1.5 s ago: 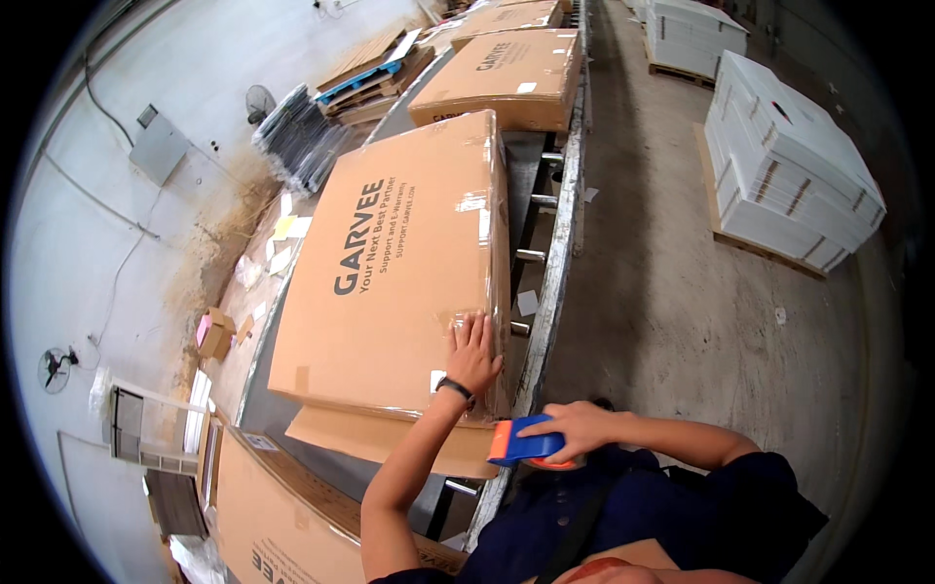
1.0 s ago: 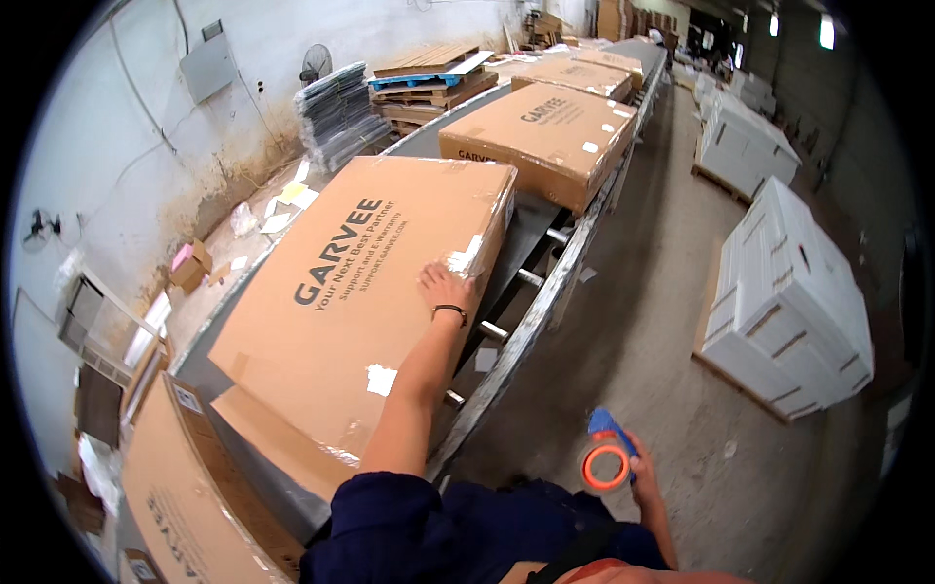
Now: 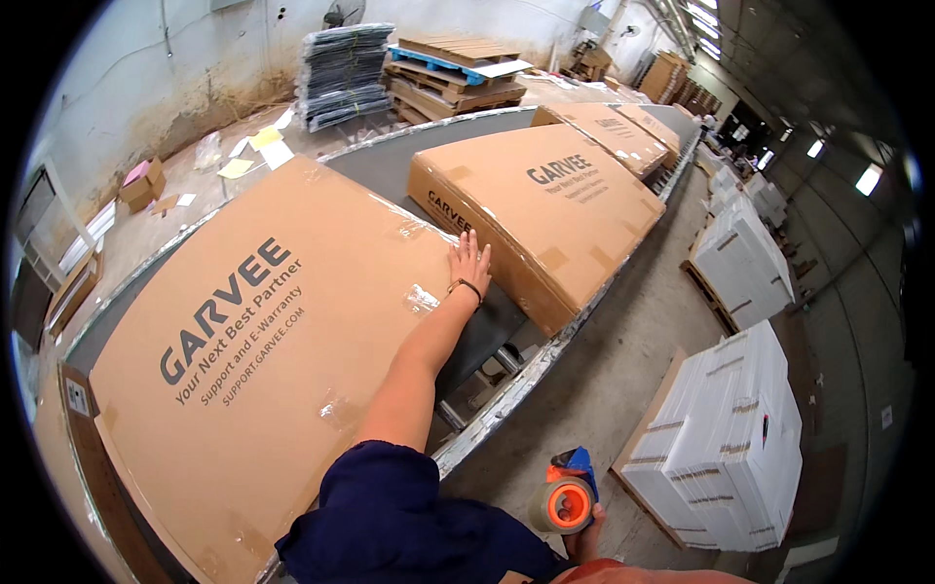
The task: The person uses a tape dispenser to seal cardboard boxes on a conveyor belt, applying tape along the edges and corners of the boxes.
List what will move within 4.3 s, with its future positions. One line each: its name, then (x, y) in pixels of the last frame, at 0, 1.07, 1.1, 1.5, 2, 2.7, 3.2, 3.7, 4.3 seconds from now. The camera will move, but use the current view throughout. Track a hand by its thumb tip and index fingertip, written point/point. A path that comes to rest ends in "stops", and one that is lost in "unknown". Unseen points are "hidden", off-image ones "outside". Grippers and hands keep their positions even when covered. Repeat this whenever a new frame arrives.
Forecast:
blue and orange tape dispenser: (568, 492) (588, 401) (582, 404) (529, 319) (397, 363) (430, 400) (492, 429) (371, 395) (313, 508)
large GARVEE cardboard box: (263, 350) (296, 355) (299, 352) (284, 350) (272, 370) (282, 365) (264, 369) (242, 400) (224, 432)
left hand: (489, 273)/(485, 247) (413, 287)/(387, 272) (396, 314)/(366, 295) (374, 384)/(306, 380) (382, 383)/(309, 379) (396, 366)/(335, 349) (412, 356)/(362, 330) (286, 501)/(224, 488) (291, 500)/(233, 478)
right hand: (600, 503)/(575, 494) (618, 388)/(588, 397) (611, 389)/(582, 398) (563, 302)/(535, 302) (384, 362)/(374, 335) (417, 418)/(413, 398) (510, 405)/(490, 421) (428, 418)/(390, 328) (311, 519)/(301, 486)

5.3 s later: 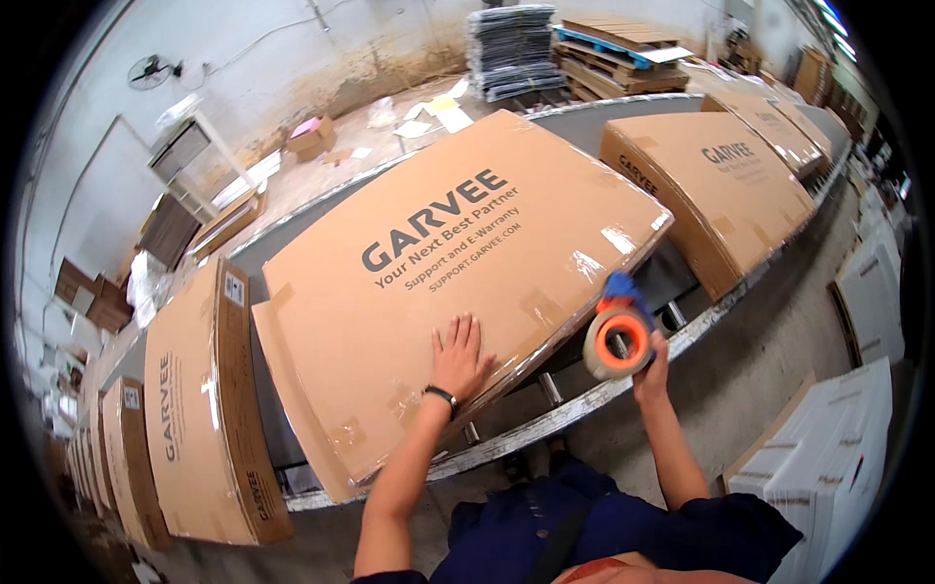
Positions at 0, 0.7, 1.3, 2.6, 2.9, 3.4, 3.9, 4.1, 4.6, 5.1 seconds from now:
blue and orange tape dispenser: (619, 330) (601, 253) (594, 255) (540, 285) (530, 273) (611, 492) (519, 467) (504, 480) (438, 477) (586, 452)
large GARVEE cardboard box: (453, 285) (445, 280) (463, 255) (436, 250) (438, 272) (465, 294) (482, 301) (484, 303) (487, 307) (497, 307)
left hand: (483, 353)/(466, 321) (294, 484)/(320, 481) (329, 443)/(351, 429) (399, 427)/(412, 410) (409, 433)/(417, 406) (416, 431)/(452, 413) (404, 427)/(438, 409) (408, 424)/(443, 404) stops
right hand: (650, 331)/(633, 317) (622, 261)/(615, 252) (621, 259)/(620, 235) (558, 272)/(547, 260) (554, 275)/(551, 258) (644, 508)/(632, 482) (545, 469)/(535, 444) (522, 494)/(523, 464) (429, 502)/(434, 478) (592, 469)/(582, 453)

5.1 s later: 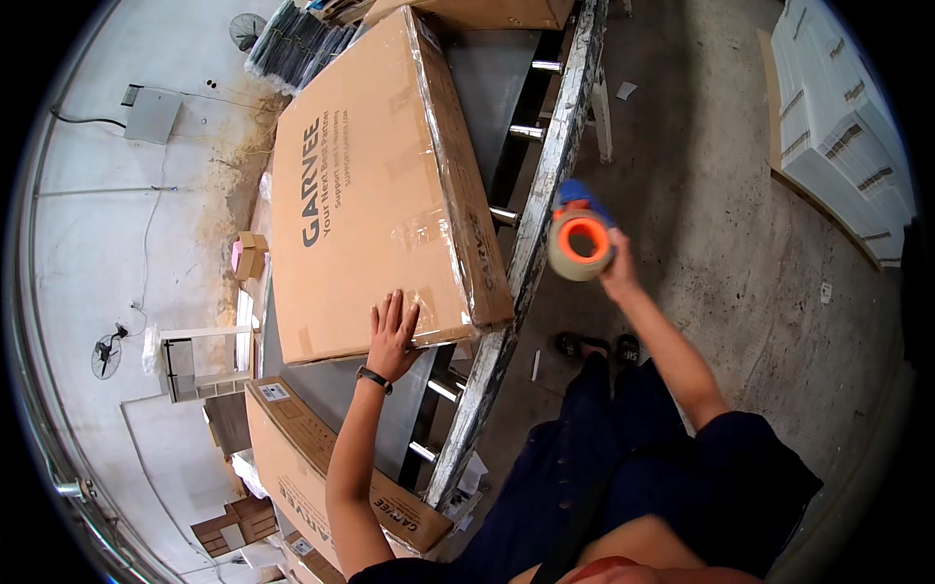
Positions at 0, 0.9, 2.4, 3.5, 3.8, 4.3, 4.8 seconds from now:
blue and orange tape dispenser: (580, 234) (484, 372) (672, 283) (438, 297) (510, 245) (598, 60) (687, 210)
large GARVEE cardboard box: (380, 204) hidden (350, 229) (375, 199) (391, 189) (432, 176) (434, 174)
right hand: (599, 242)/(580, 238) (485, 371)/(474, 346) (702, 280)/(676, 282) (455, 332)/(465, 280) (536, 278)/(537, 222) (631, 65)/(619, 48) (722, 203)/(691, 194)

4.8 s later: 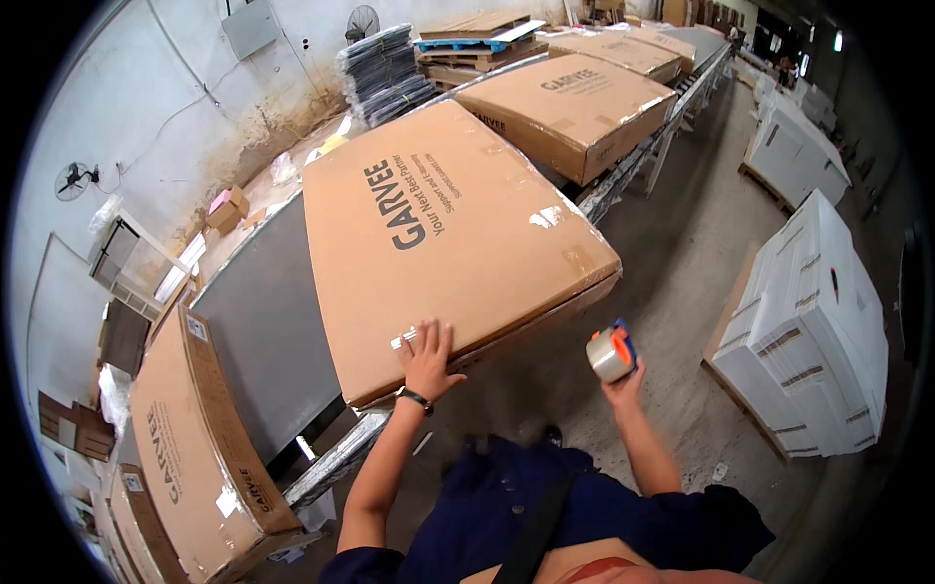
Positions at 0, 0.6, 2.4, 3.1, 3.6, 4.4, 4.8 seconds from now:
blue and orange tape dispenser: (612, 350) (587, 224) (846, 289) (627, 378) (496, 434) (527, 385) (418, 379)
left hand: (459, 377)/(441, 325) (534, 327)/(529, 282) (543, 313)/(547, 269) (600, 381)/(603, 374) (492, 435)/(494, 417) (400, 405)/(382, 356) (404, 400)/(381, 357)
right hand: (641, 353)/(621, 341) (597, 244)/(597, 213) (842, 315)/(848, 303) (656, 379)/(635, 368) (514, 445)/(513, 407) (558, 428)/(551, 378) (405, 390)/(414, 359)

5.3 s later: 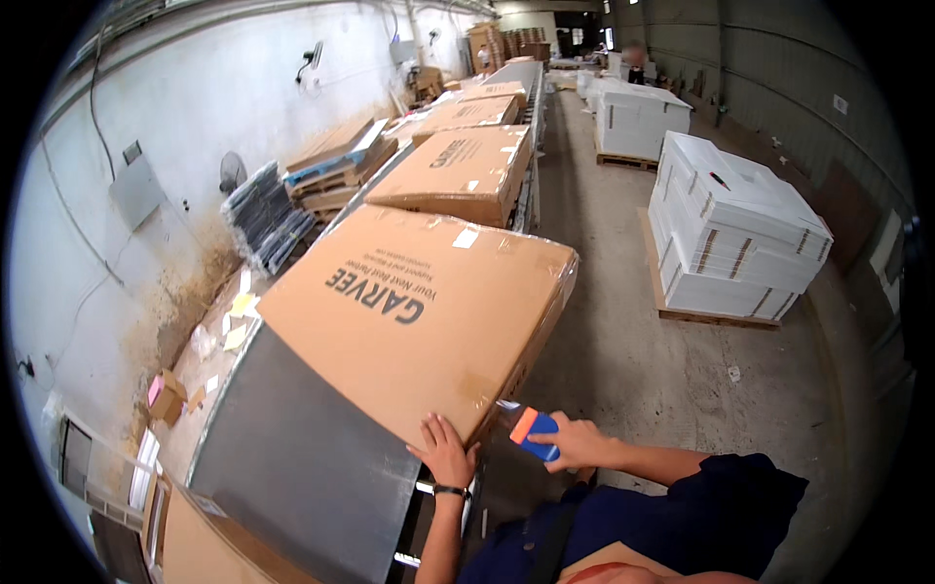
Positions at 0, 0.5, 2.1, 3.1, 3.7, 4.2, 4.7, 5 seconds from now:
blue and orange tape dispenser: (538, 435) (525, 465) (755, 213) (630, 320) (532, 316) (563, 351) (578, 422) (581, 276)
large GARVEE cardboard box: (416, 314) (419, 320) (435, 288) (442, 301) (428, 308) (432, 301) (435, 297) (442, 285)
left hand: (475, 447)/(437, 419) (470, 448)/(432, 416) (468, 358)/(455, 337) (513, 381)/(485, 344) (519, 381)/(491, 349) (517, 378)/(491, 346) (510, 376)/(488, 347) (379, 440)/(365, 437)
right hand: (545, 464)/(529, 439) (512, 472)/(513, 456) (775, 231)/(762, 220) (653, 305)/(628, 310) (532, 320)/(523, 304) (575, 370)/(565, 352) (573, 414)/(567, 405) (603, 275)/(593, 264)

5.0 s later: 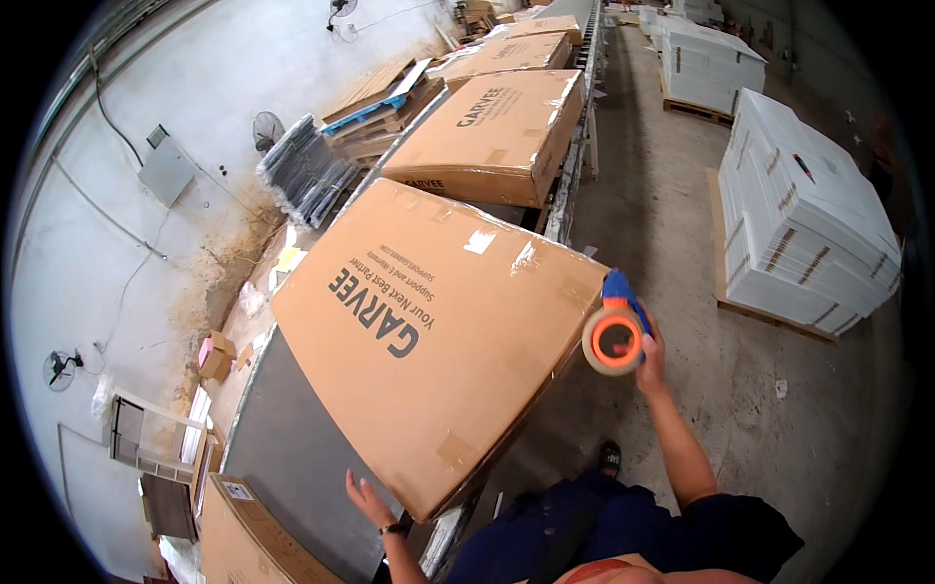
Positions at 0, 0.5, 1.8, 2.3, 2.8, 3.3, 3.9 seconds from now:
blue and orange tape dispenser: (615, 327) (579, 254) (610, 296) (550, 450) (437, 558) (453, 524) (673, 568)
large GARVEE cardboard box: (431, 328) (445, 313) (437, 324) (425, 332) (439, 335) (439, 335) (441, 320)
left hand: (367, 475)/(357, 466) (394, 493)/(408, 472) (420, 476)/(433, 460) (435, 468)/(435, 457) (397, 467)/(385, 451) (469, 494)/(475, 472) (560, 347)/(566, 319)
right hand: (642, 338)/(636, 308) (599, 268)/(601, 247) (624, 283)/(620, 276) (570, 444)/(567, 425) (450, 556)/(453, 534) (452, 546)/(449, 523) (693, 576)/(681, 562)

